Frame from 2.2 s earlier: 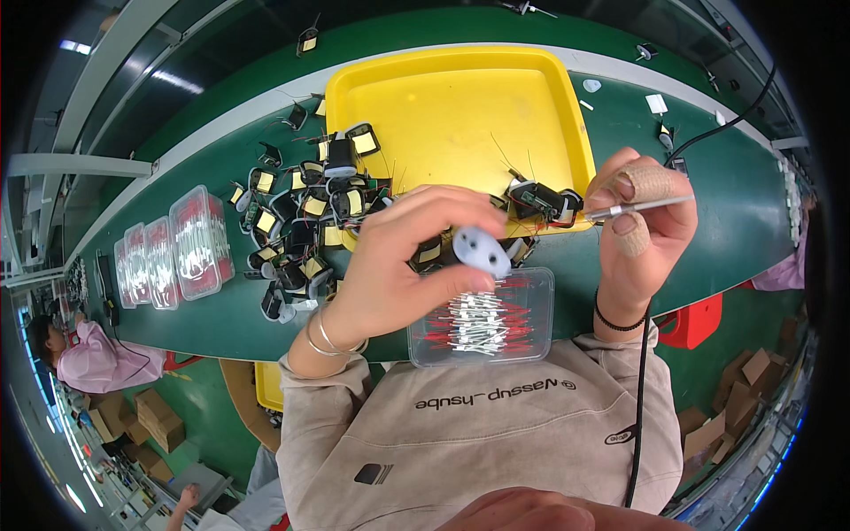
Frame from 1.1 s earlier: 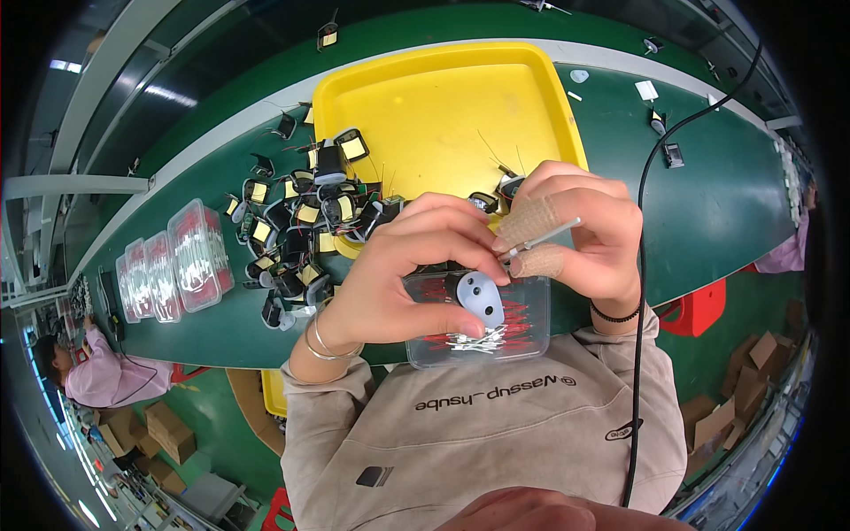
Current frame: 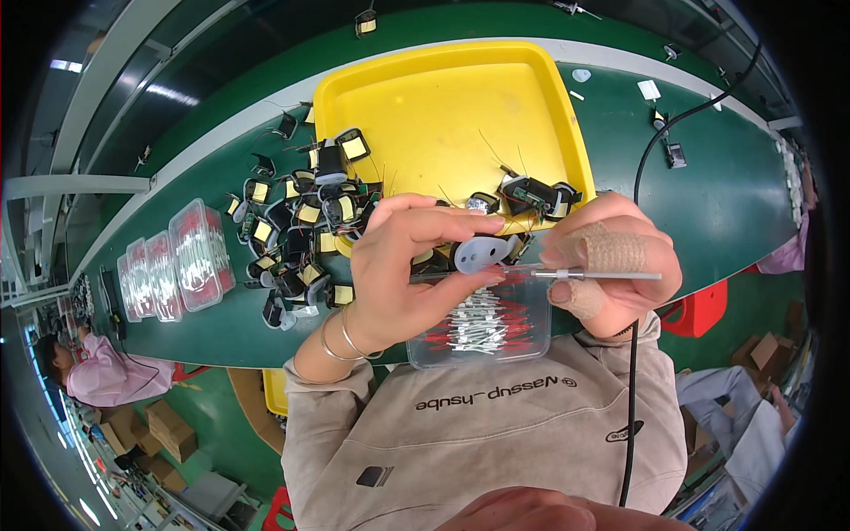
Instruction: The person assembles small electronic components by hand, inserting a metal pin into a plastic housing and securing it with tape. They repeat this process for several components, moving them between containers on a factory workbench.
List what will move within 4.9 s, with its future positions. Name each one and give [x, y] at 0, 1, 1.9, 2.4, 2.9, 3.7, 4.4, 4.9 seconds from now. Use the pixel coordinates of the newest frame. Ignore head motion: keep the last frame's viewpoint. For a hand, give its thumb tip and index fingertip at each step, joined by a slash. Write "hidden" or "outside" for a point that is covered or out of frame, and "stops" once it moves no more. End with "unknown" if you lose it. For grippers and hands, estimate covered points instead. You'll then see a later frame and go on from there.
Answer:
black housing with gray oval cap: [478, 254] [473, 257] [469, 262] [469, 263] [468, 262] [469, 259] [463, 278] [461, 195]
metal pin with red wires: [595, 275] [553, 312] [546, 334] [549, 331] [549, 313] [502, 253] [488, 282] [502, 185]
left hand: [488, 270]/[462, 225] [485, 263]/[465, 238] [488, 270]/[460, 240] [486, 272]/[456, 239] [485, 270]/[456, 240] [491, 281]/[456, 249] [472, 298]/[443, 277] [469, 200]/[457, 179]
right hand: [528, 289]/[552, 244] [516, 302]/[528, 276] [535, 307]/[528, 302] [521, 312]/[527, 299] [532, 292]/[528, 277] [514, 265]/[508, 232] [511, 290]/[499, 267] [535, 184]/[525, 174]

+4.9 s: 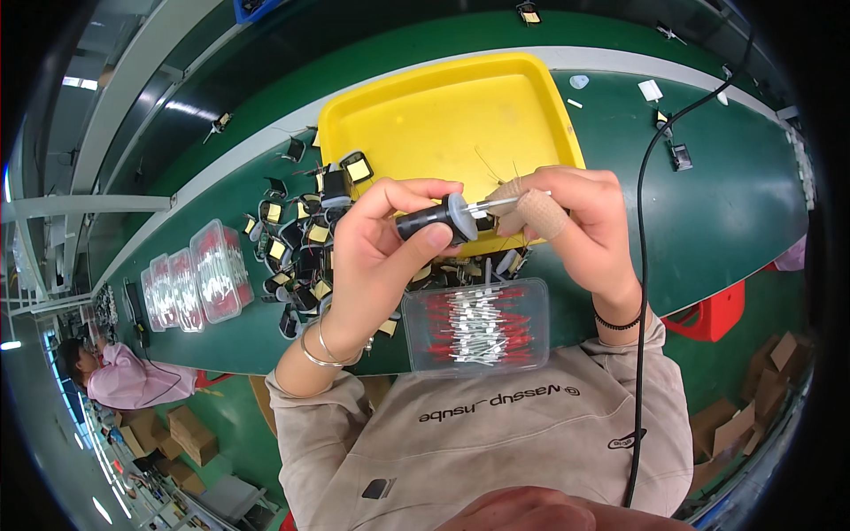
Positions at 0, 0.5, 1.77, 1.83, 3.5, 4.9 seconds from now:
black housing with gray oval cap: [442, 220] [405, 15] stops
metal pin with red wires: [491, 204] [423, 2] stops
black housing with gray oval cap: [523, 210] [523, 210] [394, 219] [390, 223] [277, 213] [316, 296]
left hand: [449, 225]/[437, 205] [393, 22]/[378, 11] [414, 240]/[424, 163] [410, 244]/[419, 163] [292, 208]/[310, 162] [347, 301]/[325, 242]
right hand: [511, 207]/[503, 196] [634, 130]/[610, 95] [501, 333]/[479, 321] [498, 330]/[477, 319] [752, 402]/[765, 367] [503, 338]/[479, 278]

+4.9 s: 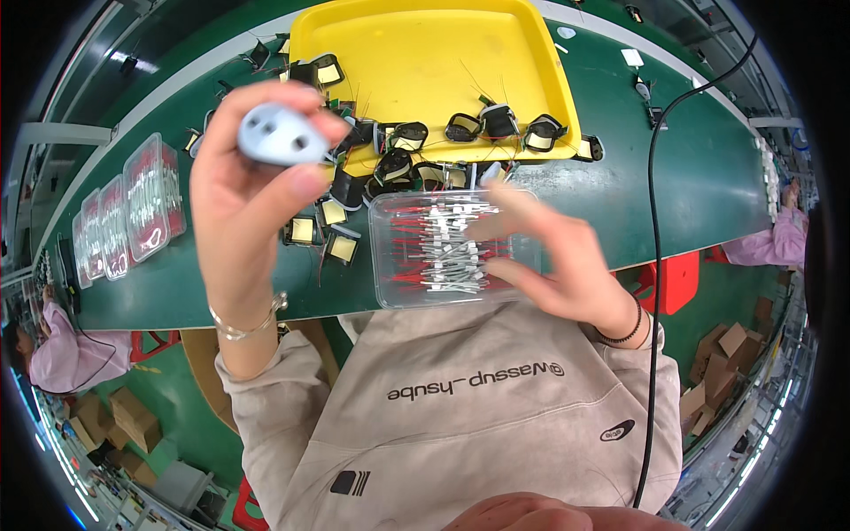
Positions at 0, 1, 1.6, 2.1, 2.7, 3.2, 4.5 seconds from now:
black housing with gray oval cap: [283, 137] [318, 78] [413, 130] [423, 134] [439, 159] [445, 124] hidden
metal pin with red wires: hidden hidden [470, 71] [499, 79] [523, 87] [602, 84] [580, 189]
left hand: [318, 174]/[300, 92] [342, 110]/[336, 41] [432, 170]/[436, 120] [439, 183]/[456, 116] [449, 208]/[470, 138] [453, 155]/[444, 88] unknown
right hand: [495, 266]/[481, 180] [533, 108]/[510, 8] [508, 90]/[462, 2] [496, 111]/[478, 15] [489, 119]/[481, 78] [539, 109]/[559, 58] [505, 185]/[528, 128]

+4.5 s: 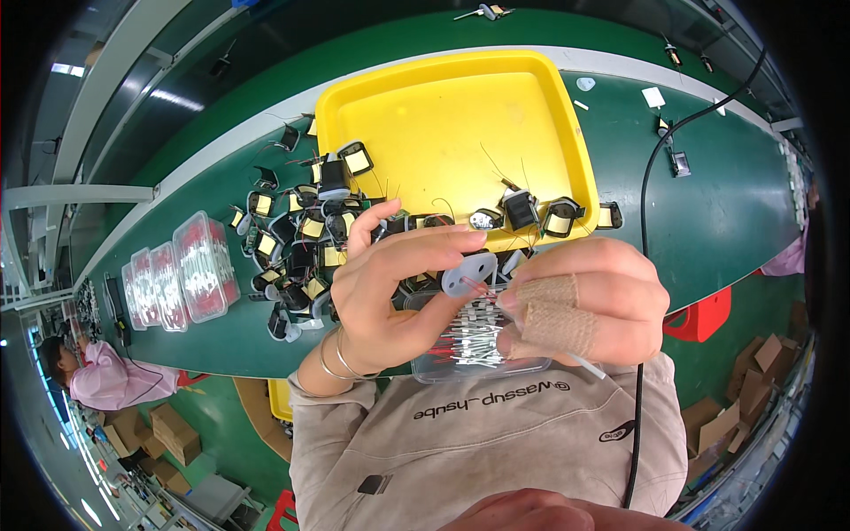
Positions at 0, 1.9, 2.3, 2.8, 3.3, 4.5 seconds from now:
metal pin with red wires: [558, 342] [560, 328] [555, 333] [566, 302] hidden [559, 327]
right hand: [504, 329]/[517, 304] [499, 324]/[516, 293] [496, 329]/[515, 295] [503, 315]/[507, 276] unknown

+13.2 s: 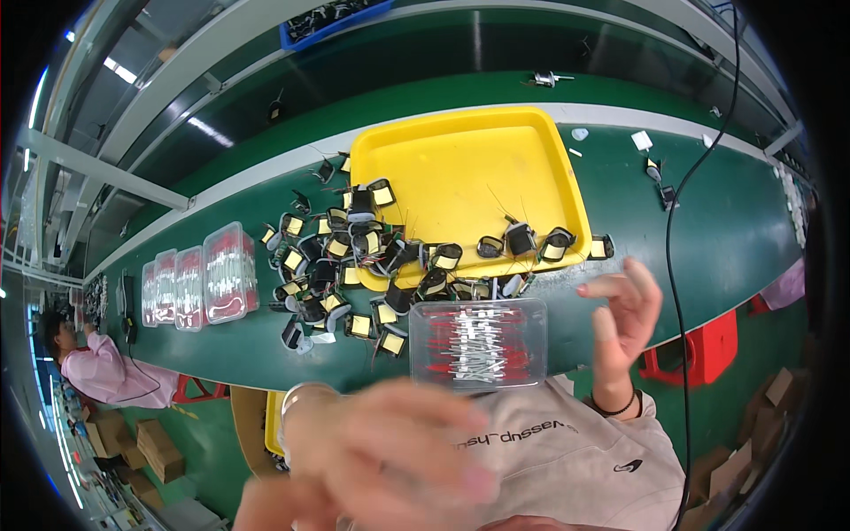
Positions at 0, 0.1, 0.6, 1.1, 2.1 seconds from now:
black housing with gray oval cap: [490, 247] [490, 247] [501, 222] [435, 212] [459, 263]
left hand: outside [493, 314]/[510, 305] [494, 218]/[506, 210] [458, 235]/[451, 206] [462, 300]/[476, 246]
right hand: [593, 312]/[629, 251] [570, 310]/[595, 264] [523, 308]/[533, 269] [488, 345]/[467, 320] [499, 190]/[510, 116]

